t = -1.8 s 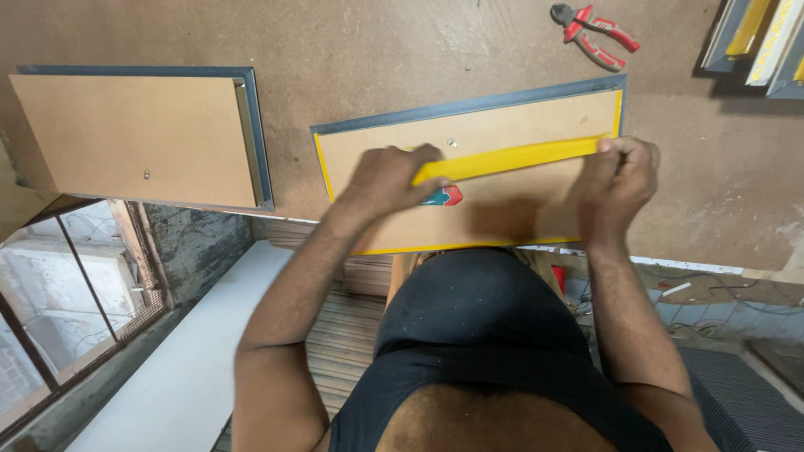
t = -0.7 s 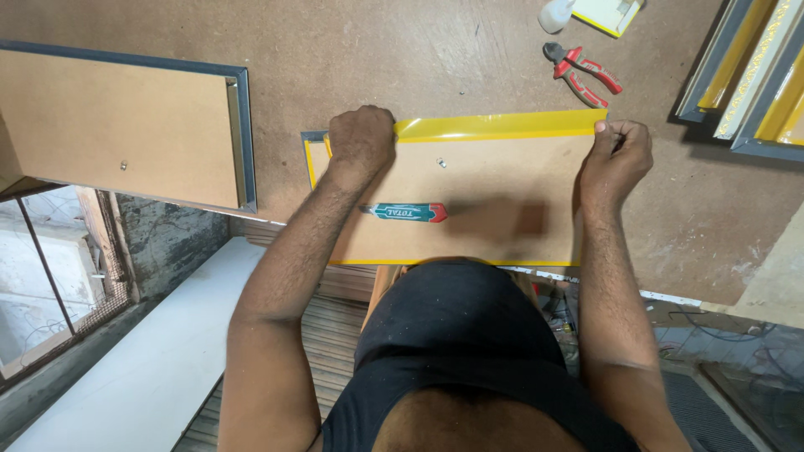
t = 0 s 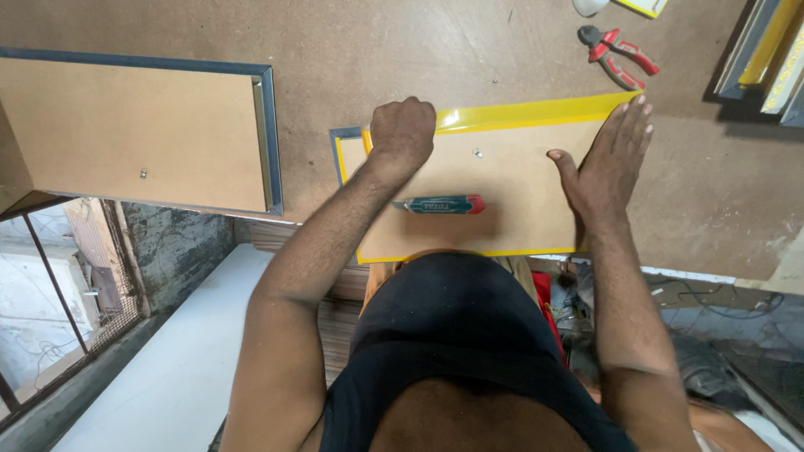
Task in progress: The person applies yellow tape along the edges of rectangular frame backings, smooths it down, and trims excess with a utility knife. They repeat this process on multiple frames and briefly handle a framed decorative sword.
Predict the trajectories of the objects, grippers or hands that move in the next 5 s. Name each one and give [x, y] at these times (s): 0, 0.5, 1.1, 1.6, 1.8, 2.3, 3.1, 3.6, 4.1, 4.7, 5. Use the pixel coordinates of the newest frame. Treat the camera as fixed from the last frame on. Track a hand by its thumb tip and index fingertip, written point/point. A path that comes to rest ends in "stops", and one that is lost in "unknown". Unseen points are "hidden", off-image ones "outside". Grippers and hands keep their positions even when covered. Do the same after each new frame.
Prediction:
yellow tape roll: [369, 139] [306, 124] [325, 133] [329, 132] [323, 129] [326, 129] [326, 130] [304, 133] [325, 134] stops
teal and red utility knife: [441, 205] [441, 205] [441, 205] [441, 205] [441, 205] [420, 188] [367, 186] [390, 198] stops
left hand: [419, 131]/[420, 125] [328, 141]/[322, 135] [338, 144]/[334, 136] [340, 145]/[337, 132] [338, 145]/[326, 135] [338, 143]/[327, 130] [325, 133]/[320, 130] [331, 153]/[316, 126] [362, 157]/[345, 132] [359, 156]/[336, 133] [358, 155]/[336, 130]
right hand: [548, 152]/[626, 108] [560, 155]/[589, 127] [580, 151]/[589, 144] [435, 150]/[510, 126] [292, 200]/[340, 135] [394, 204]/[410, 191] [343, 195]/[359, 188] [357, 186]/[366, 143] [426, 149]/[424, 133] [614, 126]/[615, 125] [606, 125]/[618, 119]

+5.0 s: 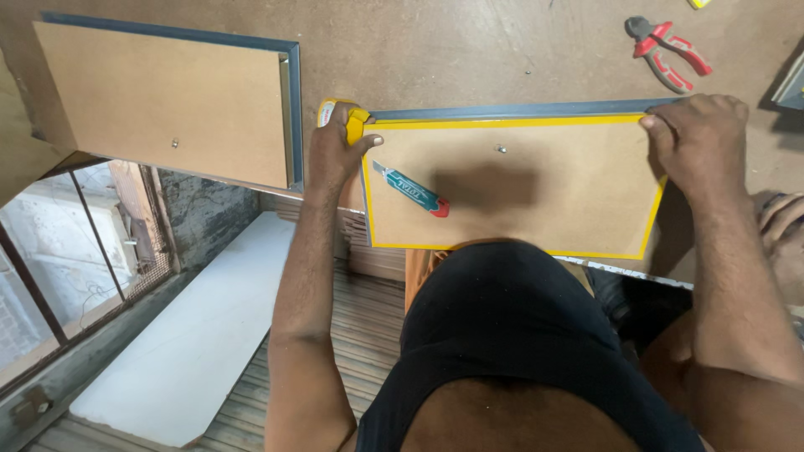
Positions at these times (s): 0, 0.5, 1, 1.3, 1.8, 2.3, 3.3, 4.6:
yellow tape roll: [343, 119] [338, 114] [344, 116] [340, 123] [333, 206] [313, 203] hidden hidden
framed decorative sword with brown backing: [515, 180] [515, 180] [515, 180] [515, 180] [505, 183] [500, 170] [657, 81] outside
left hand: [380, 140]/[360, 113] [375, 136]/[354, 108] [382, 136]/[360, 110] [380, 136]/[350, 108] [366, 210]/[338, 195] [340, 199]/[325, 185] [505, 153]/[492, 68] [526, 208]/[515, 76]
right hand: [644, 128]/[658, 122] [380, 141]/[382, 124] [650, 117]/[664, 125] [542, 144]/[582, 117] [511, 141]/[553, 110] [528, 254]/[553, 233] outside outside

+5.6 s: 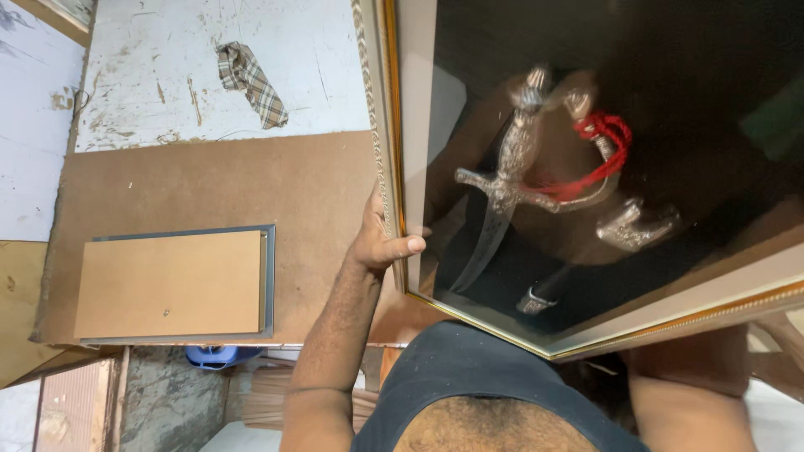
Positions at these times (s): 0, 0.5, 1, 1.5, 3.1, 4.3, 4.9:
yellow tape roll: hidden [370, 172] [361, 169] [443, 108] [185, 356] [196, 325] [302, 331]
framed decorative sword with brown backing: [565, 169] [560, 104] [537, 74] [589, 82] hidden hidden hidden
gray-edged frame with brown backing: [176, 285] [176, 285] [176, 285] [176, 285] [176, 285] [317, 286] [412, 289]
left hand: [419, 240]/[408, 166] [431, 216]/[396, 177] [423, 189]/[386, 150] [471, 109]/[468, 92] [190, 337]/[183, 348] [215, 318]/[197, 316] [318, 330]/[310, 317]
right hand: [568, 278]/[677, 172] [571, 234]/[706, 119] [768, 261]/[796, 213] [666, 231]/[640, 191] [456, 215]/[463, 210] [410, 311]/[422, 319] [481, 329]/[484, 325]

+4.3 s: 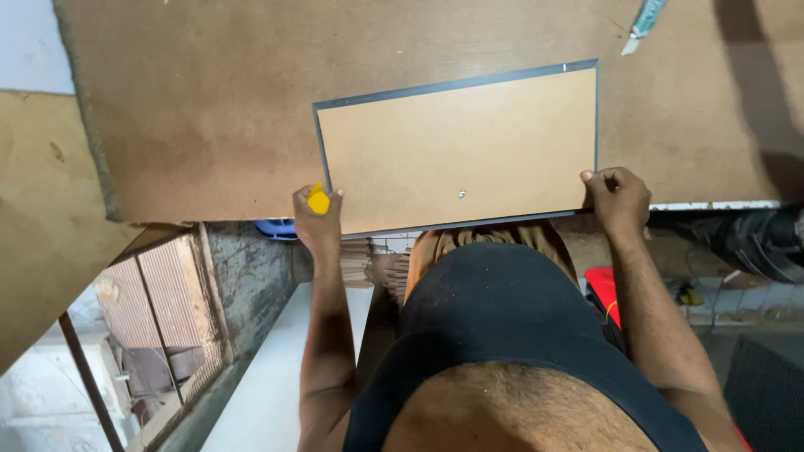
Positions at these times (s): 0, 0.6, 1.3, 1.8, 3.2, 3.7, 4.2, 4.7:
yellow tape roll: [318, 201] [474, 203] [602, 247] [493, 238] [500, 231] [503, 231] [447, 256] [444, 236]
gray-edged frame with brown backing: [460, 148] [602, 148] [590, 155] stops
left hand: [339, 192]/[315, 190] [496, 202]/[478, 187] [633, 265]/[610, 231] [513, 237]/[498, 232] [509, 229]/[495, 231] [510, 229]/[494, 226] [470, 261]/[469, 240] [461, 235]/[452, 234]
right hand: [587, 174]/[598, 184] [701, 194]/[712, 188] [700, 229]/[705, 224] [725, 222]/[732, 218] [626, 229]/[647, 205] [685, 237]/[746, 213] [673, 250]/[701, 217] [674, 246]/[688, 226]

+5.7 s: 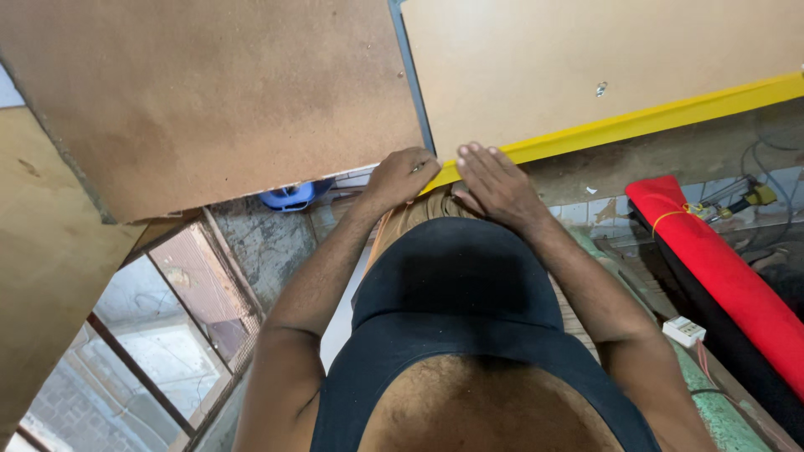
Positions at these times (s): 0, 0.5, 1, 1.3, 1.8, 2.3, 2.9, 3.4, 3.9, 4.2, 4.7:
yellow tape roll: [426, 177] [420, 172] [423, 172] [417, 169] [418, 177] [417, 175] [413, 120] [423, 125] [422, 141] [420, 136] [426, 139]
teal and red utility knife: hidden hidden outside [482, 76] [444, 184] [474, 184] [530, 24] stops
left hand: [437, 163]/[435, 169] [438, 165]/[431, 170] [441, 164]/[430, 162] [438, 164]/[431, 163] [435, 165]/[434, 163] [425, 163]/[426, 159] [472, 156]/[439, 120] [484, 169]/[452, 135] [449, 166]/[444, 148] [446, 160]/[443, 143] [476, 170]/[452, 144]
right hand: [460, 193]/[464, 159] outside outside [489, 87]/[494, 88] [448, 199]/[453, 173] [463, 204]/[475, 195] [487, 158]/[472, 141] [611, 134]/[603, 118] [776, 80]/[769, 71] outside/[789, 74] [641, 149]/[661, 92]

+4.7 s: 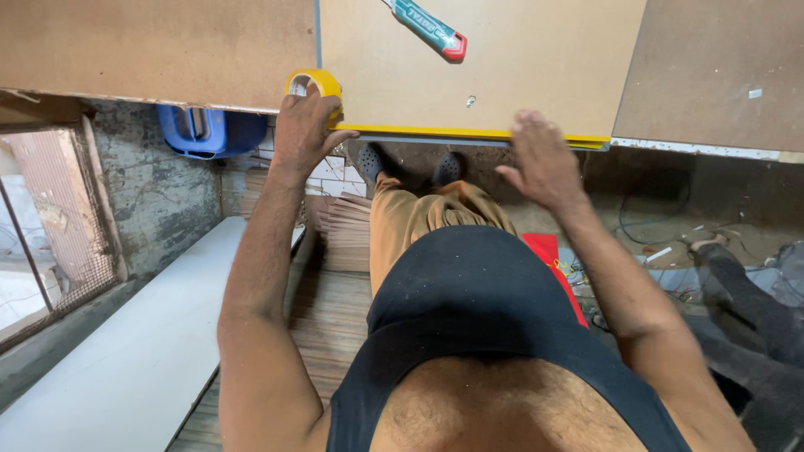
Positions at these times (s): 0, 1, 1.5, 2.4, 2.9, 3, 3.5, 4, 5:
yellow tape roll: [314, 92] [315, 97] [314, 96] [280, 162] [313, 158] [316, 166] [323, 139] [319, 134] [328, 132]
left hand: [357, 140]/[337, 105] [353, 139]/[334, 110] [336, 136]/[332, 110] [295, 165]/[277, 143] [325, 159]/[303, 133] [327, 160]/[309, 143] [329, 131]/[330, 130] [327, 129]/[329, 129] [339, 127]/[332, 126]
right hand: [500, 171]/[519, 125] [503, 139]/[521, 120] [577, 144]/[590, 120] [302, 130]/[303, 118] [324, 121]/[327, 116] [329, 70]/[333, 67] outside outside outside

